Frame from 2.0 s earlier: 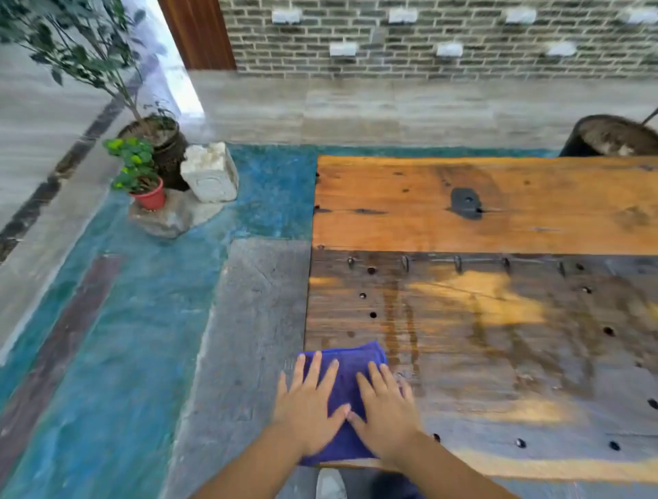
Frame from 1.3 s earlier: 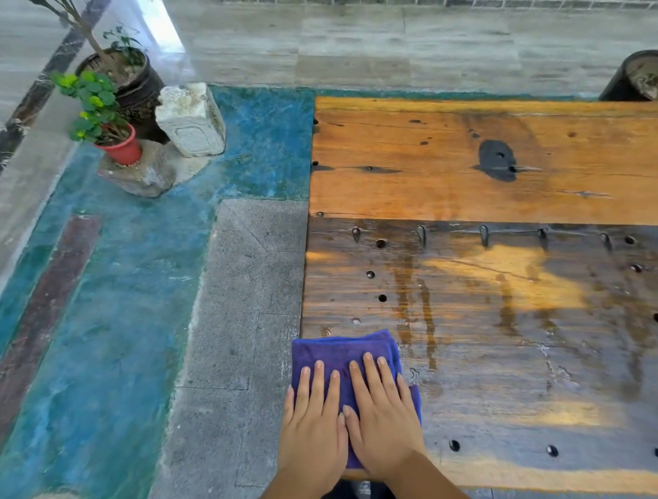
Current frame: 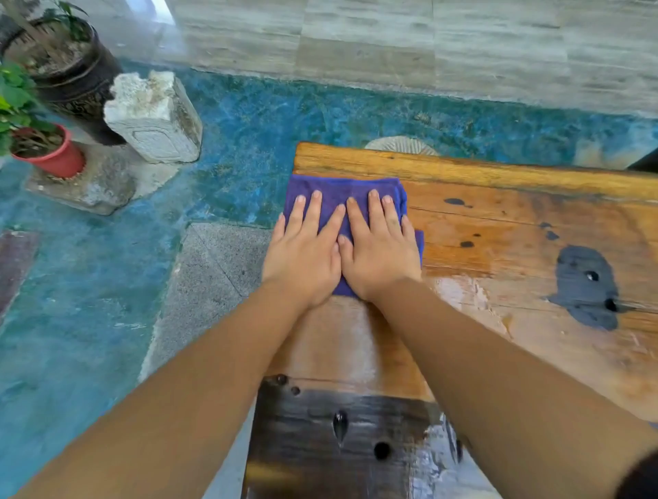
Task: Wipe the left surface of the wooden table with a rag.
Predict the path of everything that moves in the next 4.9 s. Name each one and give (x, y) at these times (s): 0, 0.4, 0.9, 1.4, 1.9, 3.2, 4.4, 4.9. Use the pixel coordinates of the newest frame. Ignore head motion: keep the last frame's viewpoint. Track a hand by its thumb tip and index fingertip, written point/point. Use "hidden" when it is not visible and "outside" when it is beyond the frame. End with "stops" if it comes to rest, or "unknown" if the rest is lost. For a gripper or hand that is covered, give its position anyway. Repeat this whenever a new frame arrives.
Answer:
purple rag: (347, 235) (349, 182) (336, 270) outside outside outside (429, 452) (425, 301)
left hand: (334, 243)/(335, 206) (338, 178)/(339, 146) (320, 287)/(320, 248) outside outside outside (427, 456)/(417, 396) (426, 305)/(414, 266)
right hand: (345, 236)/(355, 201) (346, 172)/(354, 143) (331, 281)/(342, 240) outside outside outside (433, 455)/(440, 401) (431, 303)/(437, 265)

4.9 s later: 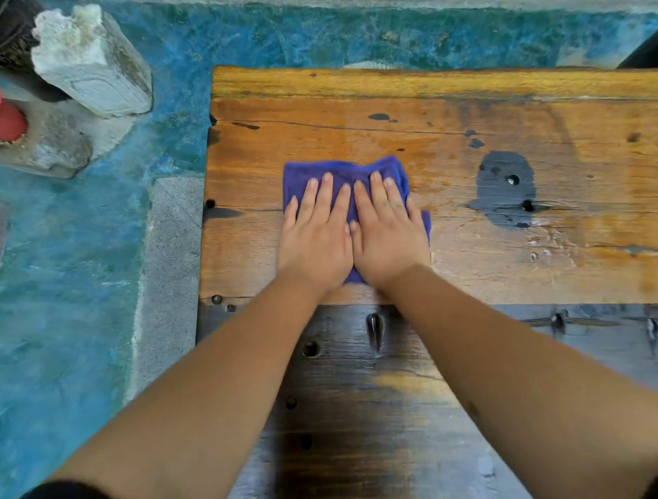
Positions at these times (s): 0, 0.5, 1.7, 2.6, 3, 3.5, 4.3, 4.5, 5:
purple rag: (350, 219) (356, 102) (365, 370) (380, 490) outside outside (449, 432) (444, 390) (445, 370)
left hand: (347, 222)/(339, 186) (350, 97)/(346, 66) (359, 376)/(356, 327) outside/(370, 442) outside outside (448, 436)/(437, 385) (441, 391)/(433, 346) (436, 369)/(425, 327)
right hand: (354, 220)/(362, 184) (360, 96)/(364, 66) (367, 370)/(376, 325) (383, 497)/(387, 441) outside outside (449, 426)/(459, 375) (447, 385)/(457, 336) (451, 363)/(459, 316)

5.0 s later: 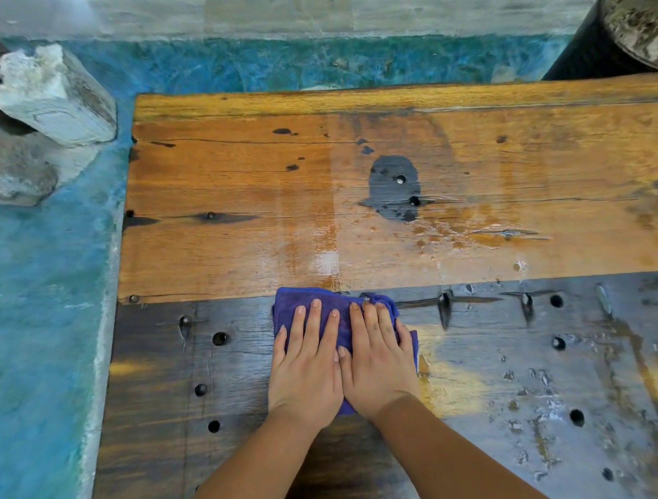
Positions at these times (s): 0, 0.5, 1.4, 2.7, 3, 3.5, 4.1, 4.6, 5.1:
purple rag: (341, 350) (343, 335) (331, 156) outside outside outside (426, 412) (417, 345) (412, 327)
left hand: (334, 350)/(328, 314) (339, 330)/(332, 292) (324, 155)/(318, 128) outside/(340, 492) outside outside (423, 414)/(409, 367) (405, 340)/(395, 306) (399, 322)/(389, 285)
right hand: (343, 342)/(355, 301) (348, 329)/(357, 294) (334, 152)/(340, 121) outside/(368, 477) outside outside (432, 408)/(434, 359) (419, 337)/(429, 296) (414, 316)/(428, 283)

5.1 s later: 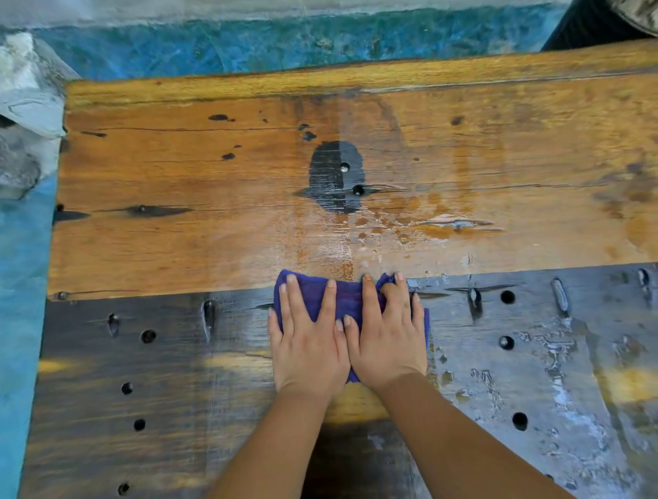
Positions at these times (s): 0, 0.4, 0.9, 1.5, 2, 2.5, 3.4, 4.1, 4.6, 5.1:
purple rag: (347, 324) (344, 239) (337, 111) (344, 153) (365, 432) outside (476, 489) (447, 338) (445, 329) (438, 272)
left hand: (334, 318)/(325, 280) (332, 230)/(323, 194) (325, 102)/(317, 69) (334, 150)/(327, 115) (353, 441)/(342, 391) outside outside/(456, 444) (444, 338)/(434, 300) (441, 328)/(430, 288) (435, 270)/(425, 234)
right hand: (350, 313)/(370, 277) (348, 227)/(366, 190) (338, 99)/(351, 64) (344, 148)/(358, 109) (368, 435)/(383, 380) outside (489, 497)/(484, 444) (452, 338)/(458, 299) (453, 322)/(471, 279) (444, 267)/(453, 228)

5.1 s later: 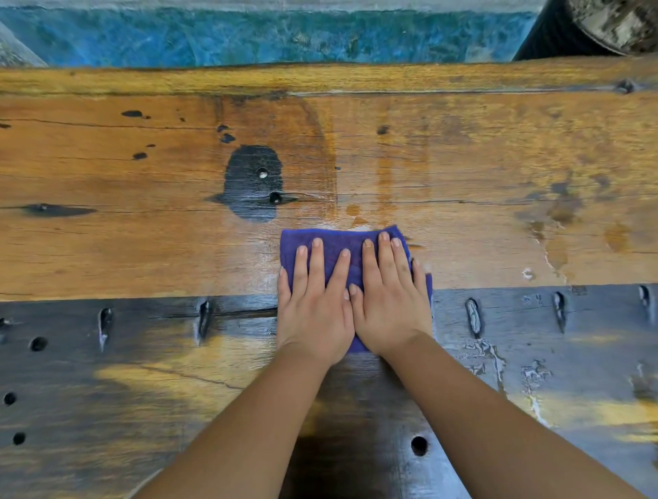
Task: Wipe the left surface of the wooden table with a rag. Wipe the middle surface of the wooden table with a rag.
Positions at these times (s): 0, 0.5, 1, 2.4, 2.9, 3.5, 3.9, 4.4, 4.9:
purple rag: (350, 288) (344, 146) (345, 102) outside outside outside (466, 405) (454, 359) (452, 346)
left hand: (344, 286)/(339, 248) (337, 143)/(332, 114) (340, 97)/(336, 66) outside outside outside/(467, 450) (471, 413)/(458, 363) (452, 359)/(440, 316) (447, 341)/(433, 302)
right hand: (356, 283)/(371, 242) (348, 140)/(358, 103) (347, 94)/(361, 61) outside outside (495, 498)/(494, 437) (466, 397)/(467, 347) (457, 354)/(460, 315) (459, 342)/(456, 308)

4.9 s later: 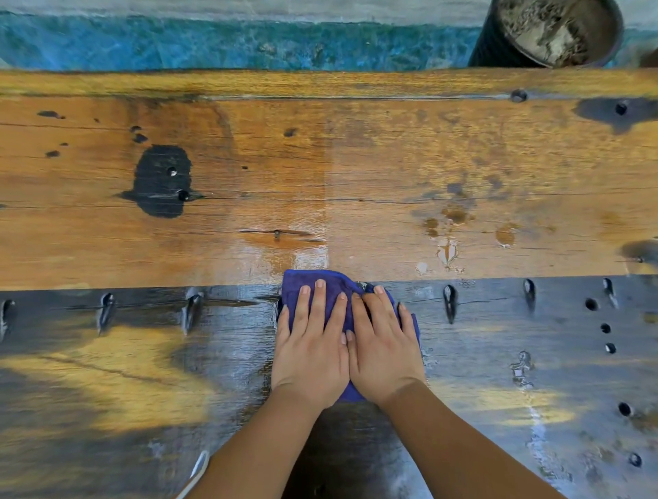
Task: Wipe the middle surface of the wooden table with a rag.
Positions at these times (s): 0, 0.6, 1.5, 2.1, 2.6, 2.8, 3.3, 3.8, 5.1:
purple rag: (347, 335) (338, 221) (329, 106) (349, 375) outside outside outside outside (427, 307)
left hand: (341, 331)/(335, 295) (335, 217)/(328, 187) (327, 98)/(319, 70) (343, 386)/(334, 341) outside outside outside outside/(449, 492) (424, 301)/(419, 268)
right hand: (350, 331)/(356, 300) (343, 215)/(350, 186) (333, 96)/(338, 65) (353, 381)/(360, 336) outside outside outside outside/(484, 486) (435, 299)/(442, 277)

